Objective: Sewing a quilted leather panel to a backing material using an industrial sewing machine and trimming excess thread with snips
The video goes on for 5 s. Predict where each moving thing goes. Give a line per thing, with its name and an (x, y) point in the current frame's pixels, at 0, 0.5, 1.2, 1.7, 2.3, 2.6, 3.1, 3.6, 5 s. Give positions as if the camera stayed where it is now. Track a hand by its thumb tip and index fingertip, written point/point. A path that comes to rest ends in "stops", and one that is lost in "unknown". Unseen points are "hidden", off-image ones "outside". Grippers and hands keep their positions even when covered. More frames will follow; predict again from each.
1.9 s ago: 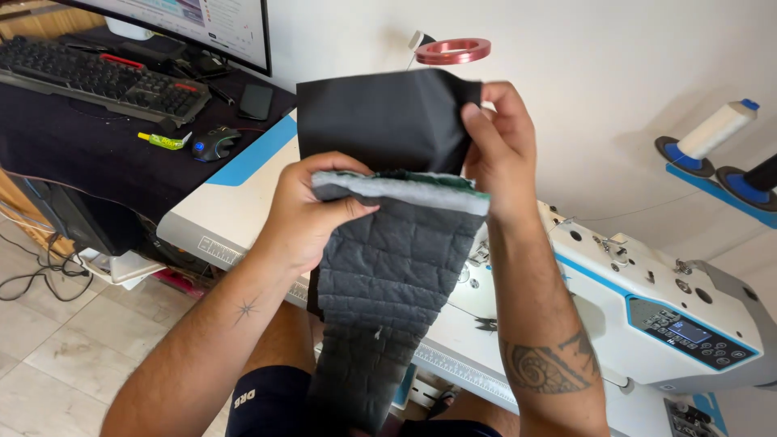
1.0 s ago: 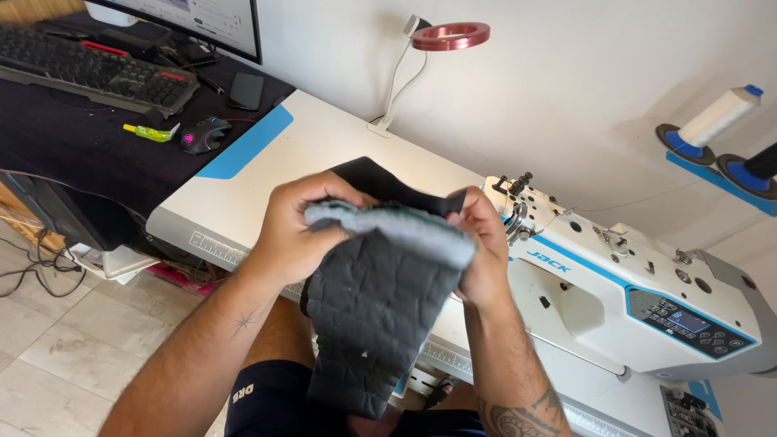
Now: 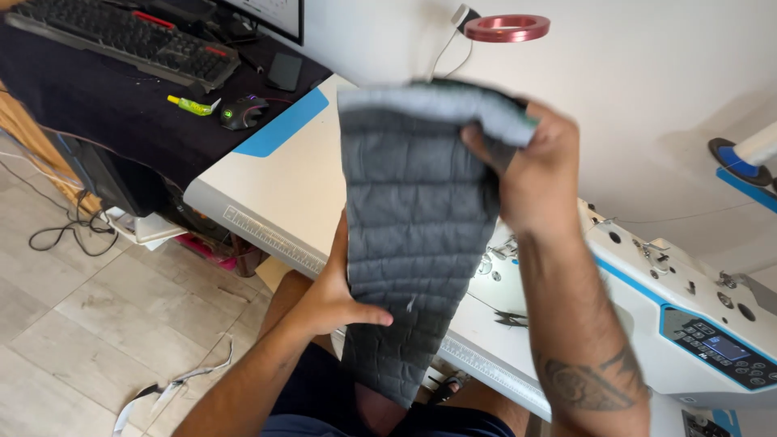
grey quilted padded panel: (413, 237) (423, 191) (355, 229) (369, 213) (377, 224) (386, 218) (373, 212) (342, 237) (420, 232)
black backing fabric strip: (467, 91) (419, 154) (381, 205) (393, 193) (403, 204) (344, 234) (359, 262) (413, 218) (367, 254)
left hand: (405, 323)/(352, 197) (279, 235)/(294, 185) (350, 188)/(367, 183) (392, 312)/(443, 271) (379, 288)/(434, 267) (401, 300)/(434, 256) (431, 249)/(439, 229) (381, 220)/(376, 214) (450, 325)/(490, 289)
right hand: (455, 126)/(474, 109) (610, 136)/(631, 111) (437, 325)/(439, 318) (452, 320)/(449, 312) (479, 335)/(486, 329) (465, 330)/(477, 318) (464, 324)/(476, 310) (459, 320)/(470, 304) (474, 321)/(479, 315)

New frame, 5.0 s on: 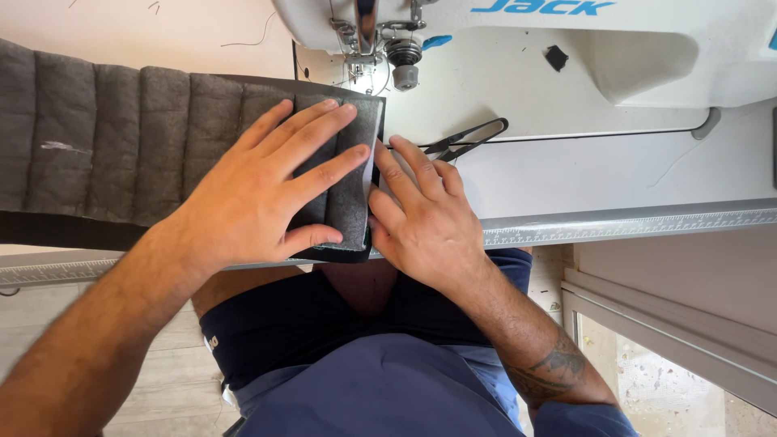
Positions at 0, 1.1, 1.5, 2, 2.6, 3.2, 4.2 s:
grey quilted padded panel: (146, 146) (156, 146) (163, 146) (181, 147) (179, 149) (182, 148) (155, 145)
left hand: (342, 238)/(366, 151) (340, 245)/(321, 204) (303, 225)/(293, 228) (300, 235)/(285, 230) (328, 236)/(306, 226) (350, 201)/(353, 153) (360, 218)/(364, 130)
right hand: (376, 209)/(379, 194) (374, 213)/(373, 190) (375, 213)/(376, 190) (380, 206)/(379, 187) (378, 208)/(373, 182) (375, 207)/(376, 182) (448, 178)/(455, 145)

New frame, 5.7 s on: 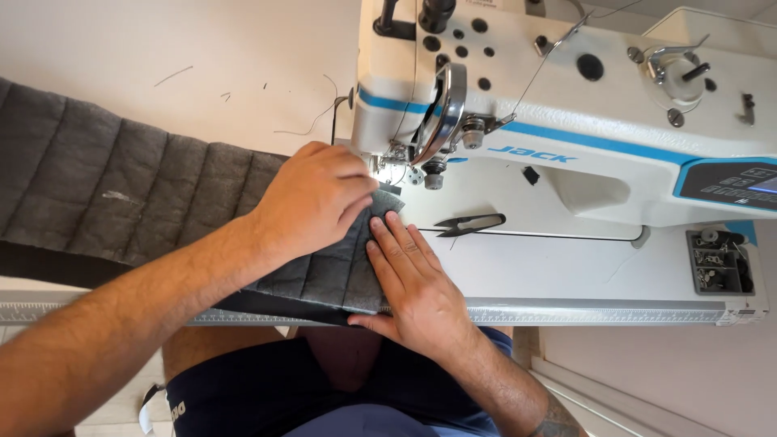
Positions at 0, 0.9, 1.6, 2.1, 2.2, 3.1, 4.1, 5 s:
grey quilted padded panel: (158, 200) (146, 179) (146, 179) (150, 176) (150, 178) (148, 229) (201, 220) (210, 214)
black backing fabric strip: (109, 272) (197, 290) (197, 290) (187, 290) (186, 292) (195, 319) (215, 313) (214, 171)
left hand: (369, 198)/(370, 193) (310, 87)/(313, 97) (339, 153)/(342, 131) (342, 196)/(321, 188) (343, 191)/(323, 187) (339, 198)/(335, 166) (345, 206)/(345, 168) (359, 250)/(369, 211)
right hand: (342, 322)/(370, 245) (344, 322)/(370, 244) (345, 321)/(372, 245) (343, 321)/(371, 246) (343, 320)/(370, 246) (405, 274)/(406, 256) (408, 275)/(405, 255) (415, 258)/(413, 245)

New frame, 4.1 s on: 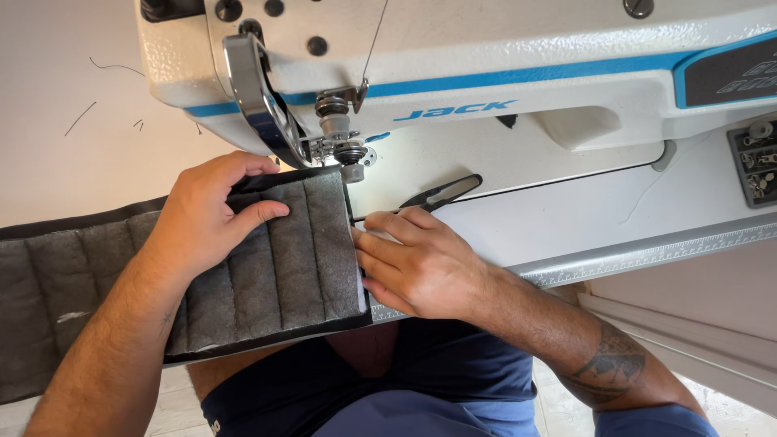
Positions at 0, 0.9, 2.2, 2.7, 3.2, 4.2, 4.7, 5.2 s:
grey quilted padded panel: (128, 269) (127, 265) (133, 258) (137, 253) (135, 255) (146, 253) (113, 272) (98, 276)
black backing fabric strip: (176, 357) (139, 208) (146, 206) (146, 206) (146, 206) (146, 206) (146, 206) (127, 209)
left hand: (286, 211)/(275, 168) (308, 258)/(305, 214) (286, 214)/(297, 208) (279, 200)/(287, 201) (281, 200)/(291, 204) (285, 203)/(303, 229) (273, 217)/(289, 234) (274, 189)/(281, 179)
right hand: (359, 279)/(356, 255) (362, 258)/(359, 243) (366, 261)/(367, 260) (374, 282)/(371, 279) (322, 318)/(316, 294) (361, 297)/(361, 276) (330, 317)/(303, 241) (318, 299)/(310, 242)

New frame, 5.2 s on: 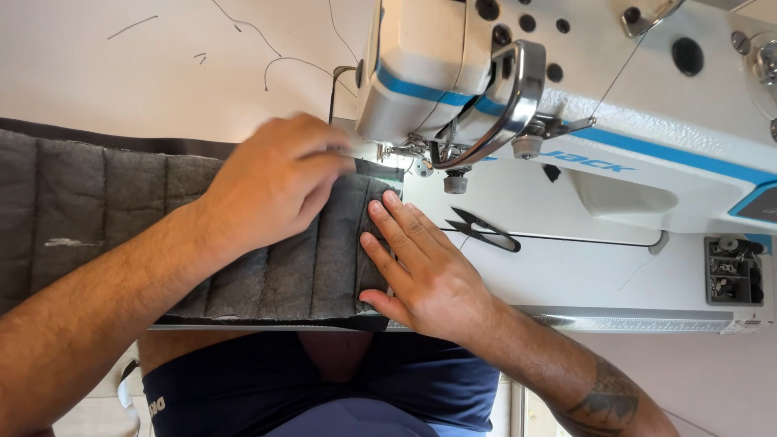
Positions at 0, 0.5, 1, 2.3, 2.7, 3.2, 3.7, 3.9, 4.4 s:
grey quilted padded panel: (134, 212) (128, 205) (128, 204) (144, 171) (151, 162) (147, 205) (194, 209) (188, 211) (150, 205)
black backing fabric strip: (152, 143) (155, 322) (155, 323) (168, 285) (172, 285) (113, 305) (123, 299) (122, 301) (110, 295)
left hand: (341, 173)/(353, 166) (348, 193)/(325, 166) (360, 187)/(354, 174) (342, 142)/(372, 153) (356, 148)/(371, 151) (351, 258)/(369, 209) (345, 257)/(374, 214) (342, 254)/(372, 215) (365, 259)/(362, 214)
right hand: (357, 296)/(365, 237) (359, 298)/(366, 239) (359, 298)/(366, 238) (358, 250)/(365, 198) (361, 254)/(369, 198) (412, 260)/(408, 227) (402, 317)/(405, 301) (403, 320)/(402, 302) (392, 316)/(389, 298)

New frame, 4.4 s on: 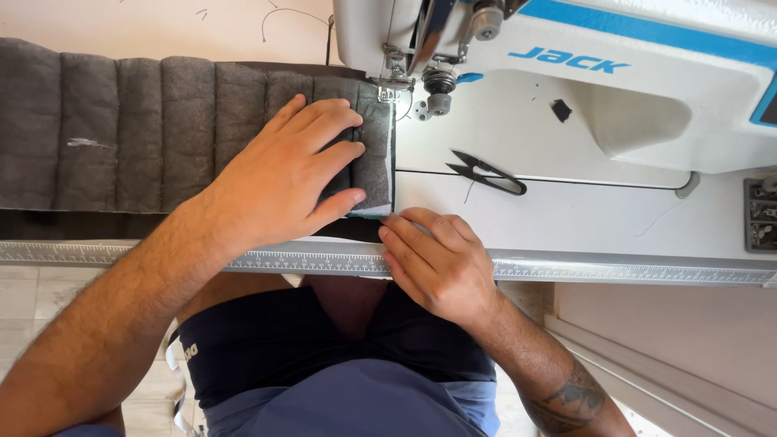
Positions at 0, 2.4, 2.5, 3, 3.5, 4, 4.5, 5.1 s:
grey quilted padded panel: (152, 136) (125, 125) (129, 126) (154, 121) (151, 122) (155, 123) (155, 116) (165, 111)
black backing fabric strip: (128, 226) (136, 221) (136, 221) (136, 221) (136, 221) (136, 221) (143, 217) (143, 216)
left hand: (360, 196)/(356, 152) (369, 199)/(375, 120) (370, 198)/(375, 117) (374, 196)/(376, 117) (373, 201)/(376, 122) (371, 204)/(376, 125) (372, 194)/(375, 114) (365, 186)/(376, 113)
right hand: (386, 248)/(382, 230) (466, 197)/(463, 164) (401, 166)/(411, 133) (395, 164)/(422, 115) (392, 166)/(425, 113) (394, 166)/(421, 123) (395, 164)/(413, 129) (407, 166)/(409, 160)

